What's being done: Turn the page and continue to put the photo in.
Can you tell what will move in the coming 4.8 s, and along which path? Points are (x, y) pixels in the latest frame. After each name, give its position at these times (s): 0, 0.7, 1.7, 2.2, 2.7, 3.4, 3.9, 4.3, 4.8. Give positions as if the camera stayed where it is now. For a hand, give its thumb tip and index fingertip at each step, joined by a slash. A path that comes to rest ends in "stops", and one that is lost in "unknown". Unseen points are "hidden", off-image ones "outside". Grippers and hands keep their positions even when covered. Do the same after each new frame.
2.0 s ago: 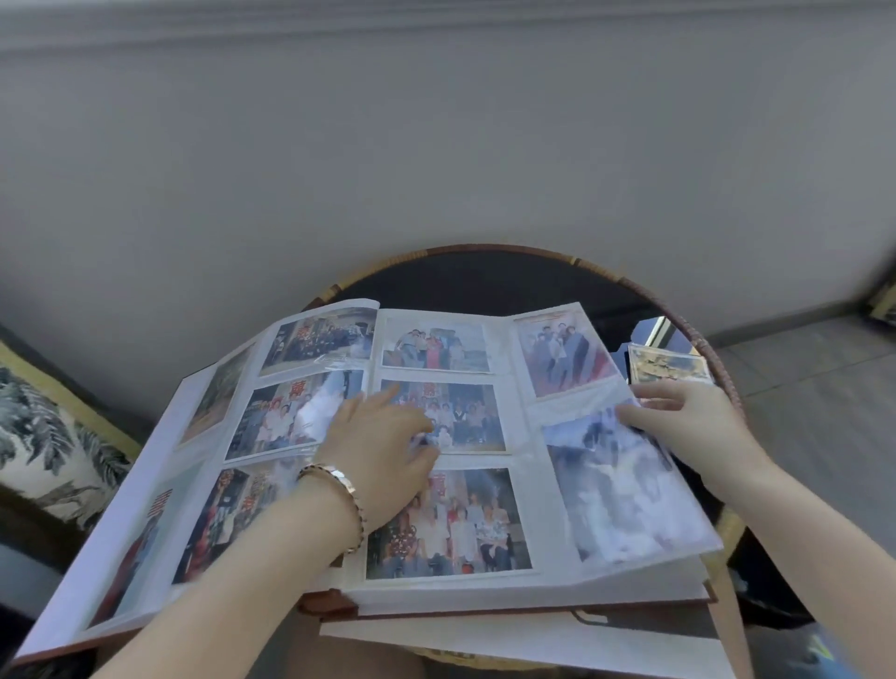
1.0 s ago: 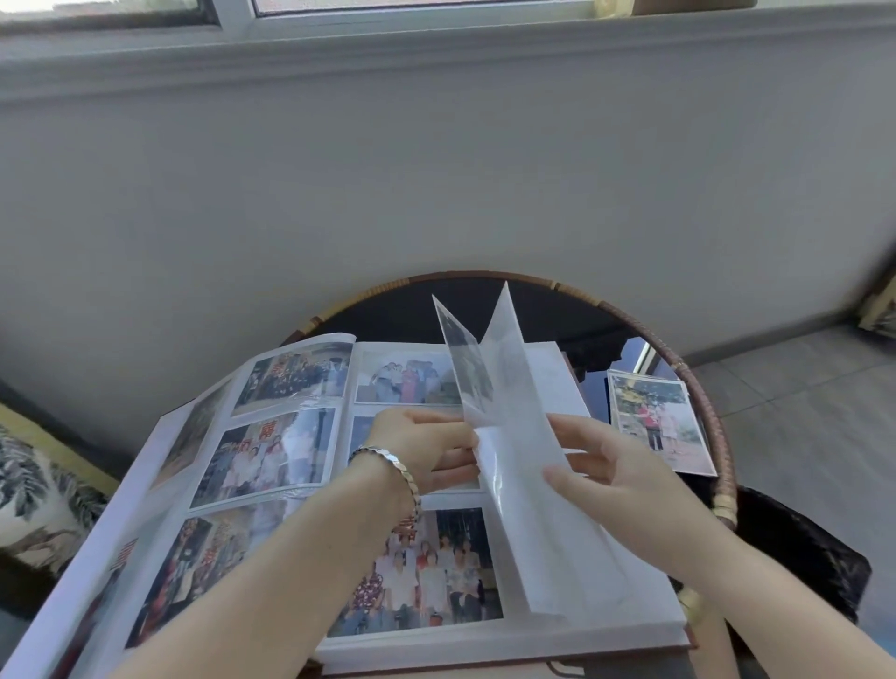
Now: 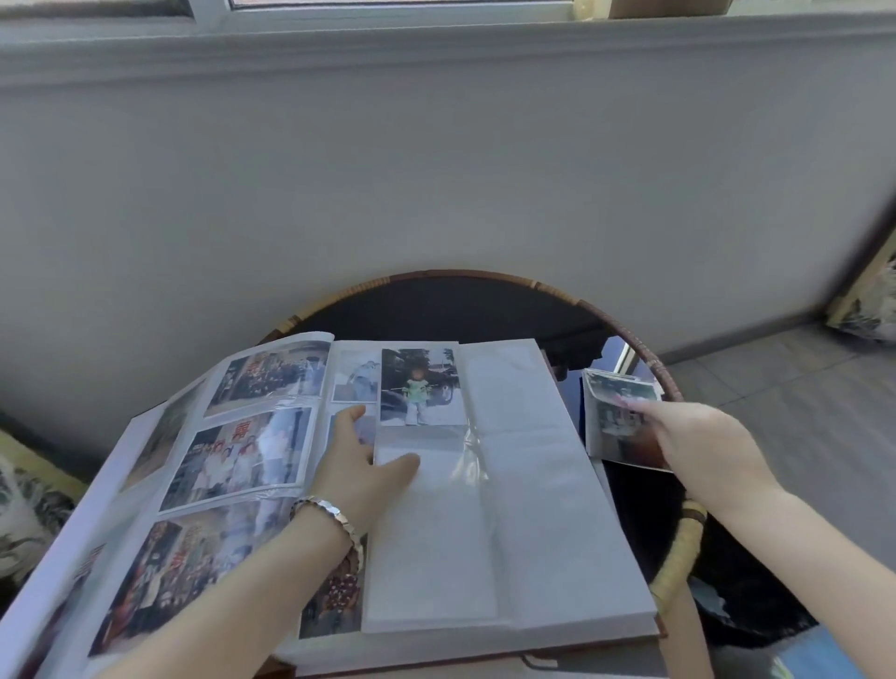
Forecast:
plastic-sleeved album page: (420, 476) (410, 478) (406, 468) (406, 463) (403, 464) (407, 469) (407, 463) stops
photo of two women outdoors: (624, 419) (457, 499) (559, 477) (533, 497) (512, 534) (507, 528) (449, 532) (443, 534) (442, 531)
left hand: (414, 451)/(374, 399) (450, 507)/(438, 460) (462, 512)/(433, 442) (450, 503)/(431, 444) (408, 464)/(390, 416) (387, 480)/(378, 429) (375, 478)/(377, 424) stops
right hand: (658, 434)/(638, 407) (492, 463)/(507, 441) (574, 485)/(572, 471) (544, 514)/(548, 499) (516, 550)/(521, 518) (528, 499)/(516, 524) (483, 504)/(472, 500) (501, 486)/(489, 478) (480, 490)/(476, 485)

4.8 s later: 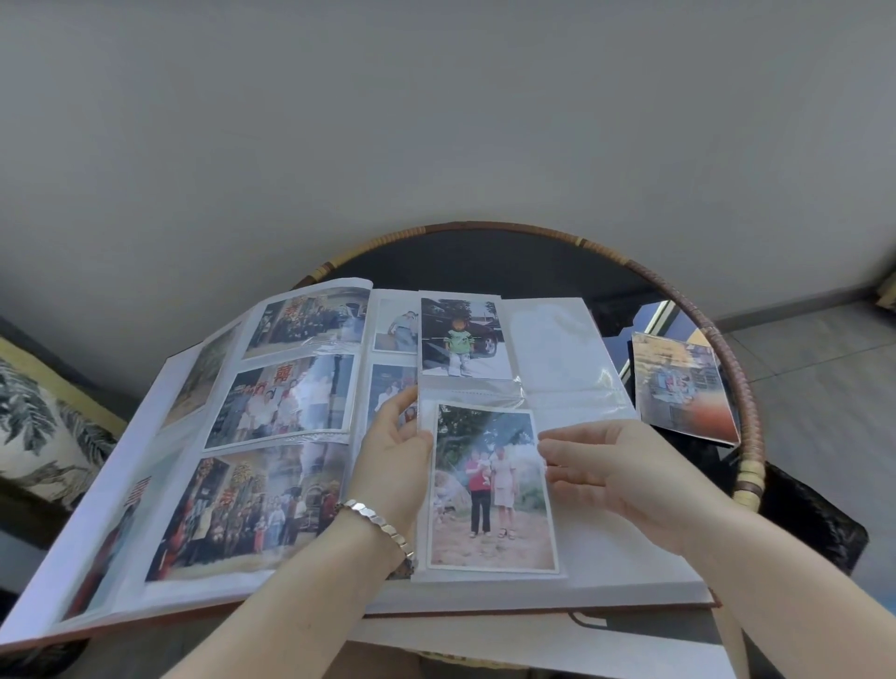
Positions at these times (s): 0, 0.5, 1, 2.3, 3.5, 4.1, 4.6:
plastic-sleeved album page: (451, 413) (451, 413) (451, 414) (423, 385) (313, 382) (264, 447) (254, 422)
photo of two women outdoors: (489, 486) (487, 485) (474, 486) (412, 430) (185, 447) (145, 483) (116, 509)
group photo with orange light leak: (683, 388) (683, 388) (683, 388) (559, 321) (501, 325) (411, 355) (505, 293)
left hand: (422, 428)/(423, 378) (422, 428)/(423, 379) (439, 430)/(425, 379) (388, 372)/(380, 295) (216, 361)/(213, 317) (295, 306)/(304, 309) (392, 297)/(391, 318)
right hand: (531, 447)/(525, 442) (528, 453)/(523, 449) (521, 464)/(514, 463) (611, 326)/(599, 332) (523, 341)/(517, 332) (447, 349)/(451, 285) (549, 270)/(528, 277)

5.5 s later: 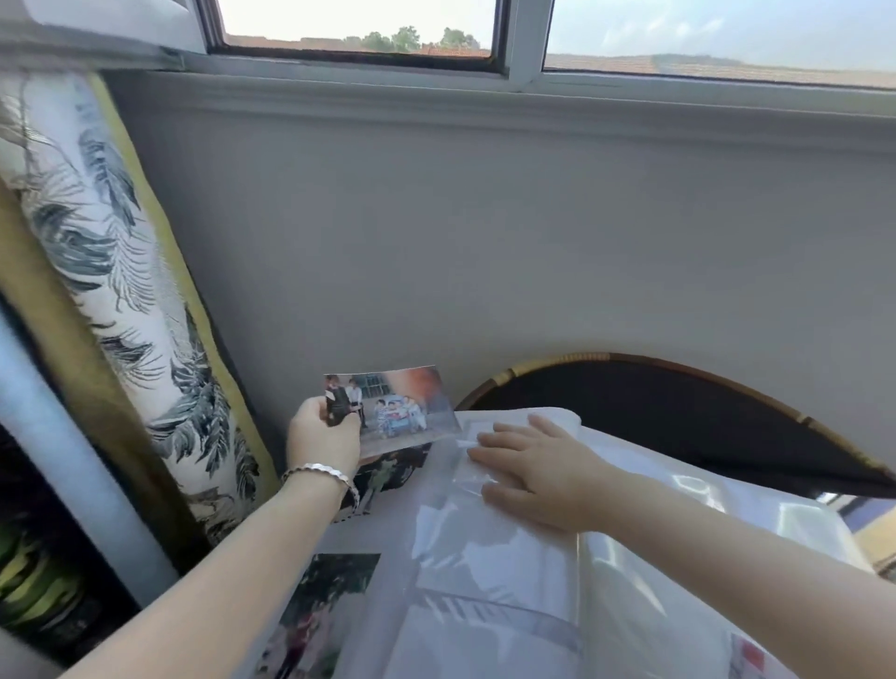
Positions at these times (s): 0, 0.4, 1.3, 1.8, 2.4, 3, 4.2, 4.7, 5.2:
plastic-sleeved album page: (455, 560) (455, 560) (461, 558) (460, 553) (462, 553) (484, 534) (465, 542) stops
group photo with orange light leak: (389, 409) (391, 426) (418, 440) (488, 435) (494, 424) (524, 405) (503, 420) (506, 424) (489, 425)
left hand: (350, 413)/(350, 408) (343, 424)/(342, 427) (383, 435)/(386, 435) (458, 420)/(425, 401) (455, 404)/(442, 390) (498, 416)/(487, 370) (419, 409)/(417, 424) (453, 422)/(437, 453) (438, 440)/(416, 457)
right hand: (479, 480)/(462, 442) (482, 483)/(462, 445) (490, 457)/(501, 406) (508, 436)/(531, 391) (517, 469)/(530, 420) (502, 334)/(475, 333) (450, 369)/(434, 374) (451, 375)/(439, 390) (429, 383)/(417, 398)

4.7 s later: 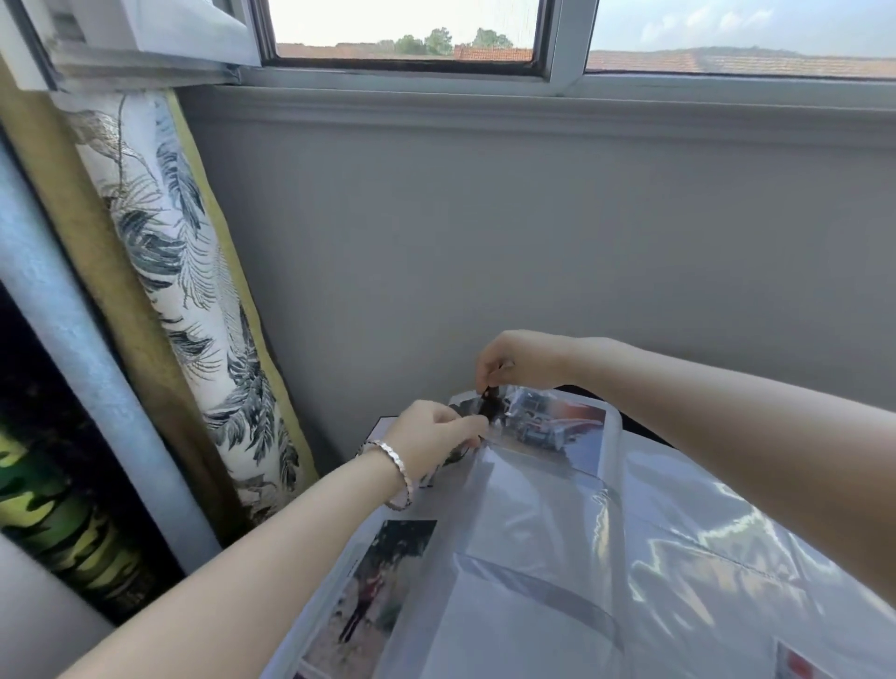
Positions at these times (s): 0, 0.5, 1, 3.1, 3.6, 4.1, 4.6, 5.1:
plastic-sleeved album page: (504, 539) (501, 537) (504, 535) (522, 523) (501, 540) (484, 564) (477, 567) (496, 598)
photo of two women outdoors: (371, 595) hidden hidden hidden hidden (347, 628) (343, 632) (351, 656)
group photo with orange light leak: (543, 426) (526, 426) (537, 426) (571, 422) (554, 427) (547, 443) (527, 440) (529, 457)
photo of people in red indoors: (802, 665) (802, 665) (802, 665) (802, 665) (802, 665) outside (671, 474) (404, 410)
left hand: (492, 422)/(477, 451) (477, 439)/(458, 454) (477, 429)/(467, 442) (514, 396)/(510, 408) (479, 417)/(475, 430) (471, 457)/(469, 475) (478, 512)/(461, 494) (461, 535)/(456, 536)
right hand: (489, 376)/(477, 390) (467, 383)/(455, 397) (499, 365)/(482, 388) (540, 378)/(528, 374) (535, 397)/(503, 368) outside/(752, 599) (674, 419)/(668, 413) (446, 372)/(430, 349)

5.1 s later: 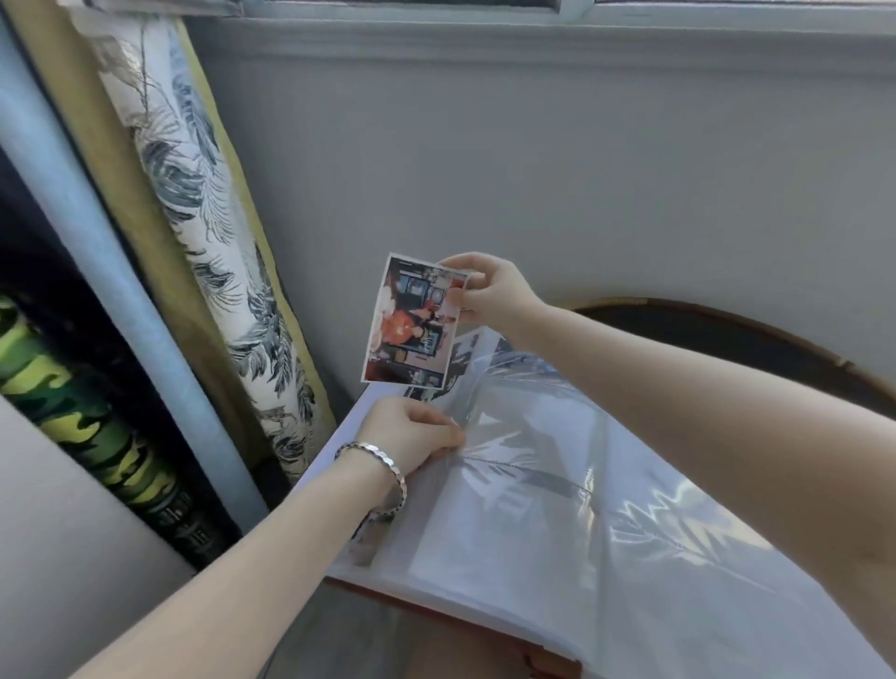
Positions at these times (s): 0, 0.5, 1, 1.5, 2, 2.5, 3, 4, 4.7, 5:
plastic-sleeved album page: (497, 483) (500, 474) (498, 474) (495, 475) (500, 470) (500, 479) (493, 470) (513, 460) (512, 456) (514, 453)
group photo with orange light leak: (529, 367) (524, 358) (527, 360) (513, 355) (546, 353) (528, 363) (541, 362) (580, 362) (588, 368) (591, 367)
photo of people in red indoors: (416, 322) (407, 347) (421, 357) (419, 376) (441, 375) (439, 397) (474, 410) (537, 411) (544, 416) (544, 414)
left hand: (467, 435)/(462, 433) (466, 418)/(450, 436) (465, 422)/(445, 441) (458, 423)/(442, 445) (461, 419)/(442, 445) (454, 455)/(445, 453) (448, 439)/(441, 437) (459, 392)/(458, 412) (468, 385)/(462, 402) (474, 379)/(470, 396)
right hand: (454, 296)/(438, 274) (422, 314)/(398, 294) (439, 323)/(411, 309) (423, 338)/(394, 334) (442, 322)/(413, 324) (423, 338)/(393, 353) (436, 364)/(416, 372) (501, 328)/(458, 358) (477, 352)/(476, 352) (487, 348)/(480, 346)

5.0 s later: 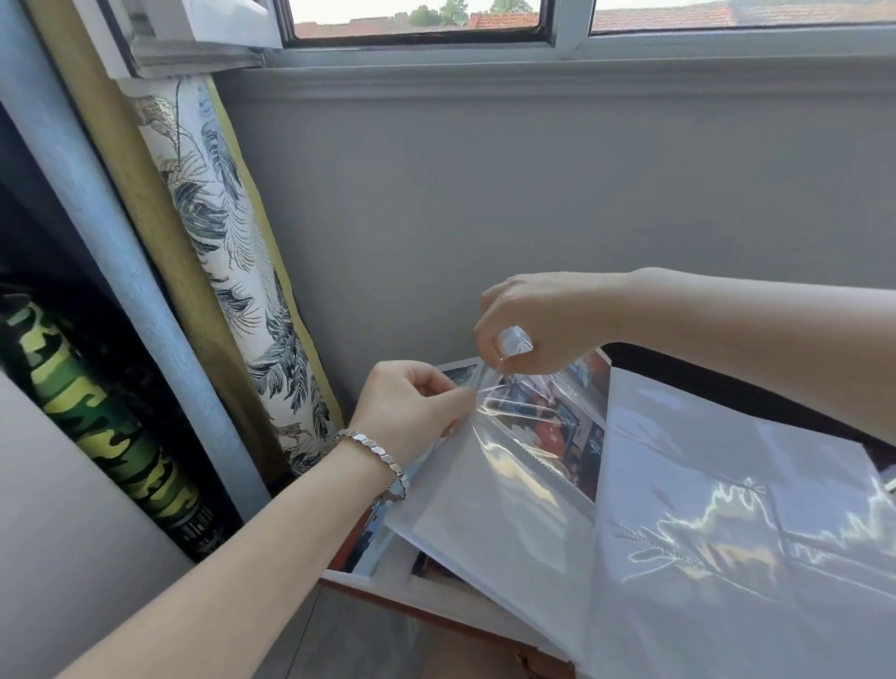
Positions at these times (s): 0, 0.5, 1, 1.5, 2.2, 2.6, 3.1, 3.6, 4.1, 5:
plastic-sleeved album page: (515, 465) (510, 472) (527, 484) (506, 448) stops
group photo with orange light leak: (588, 381) (585, 391) (564, 347) (570, 358) stops
photo of people in red indoors: (545, 427) (541, 437) (579, 462) (530, 420) stops
photo of person in dark coat: hidden hidden outside outside outside (783, 477) (769, 472) (768, 464) (783, 476) (799, 490)
left hand: (473, 394)/(467, 409) (453, 410)/(450, 424) (615, 397)/(621, 387) (842, 549)/(866, 559) (818, 515)/(828, 520) (693, 429)/(680, 406) (683, 434)/(670, 408) (688, 426)/(678, 414) (714, 445)/(705, 447) (723, 443)/(717, 449)
right hand: (486, 364)/(480, 363) (477, 375)/(471, 379) (718, 464)/(692, 445) outside outside (766, 491)/(821, 453) (810, 489)/(804, 451) (840, 506)/(759, 454) (804, 509)/(789, 485) (817, 506)/(793, 473)

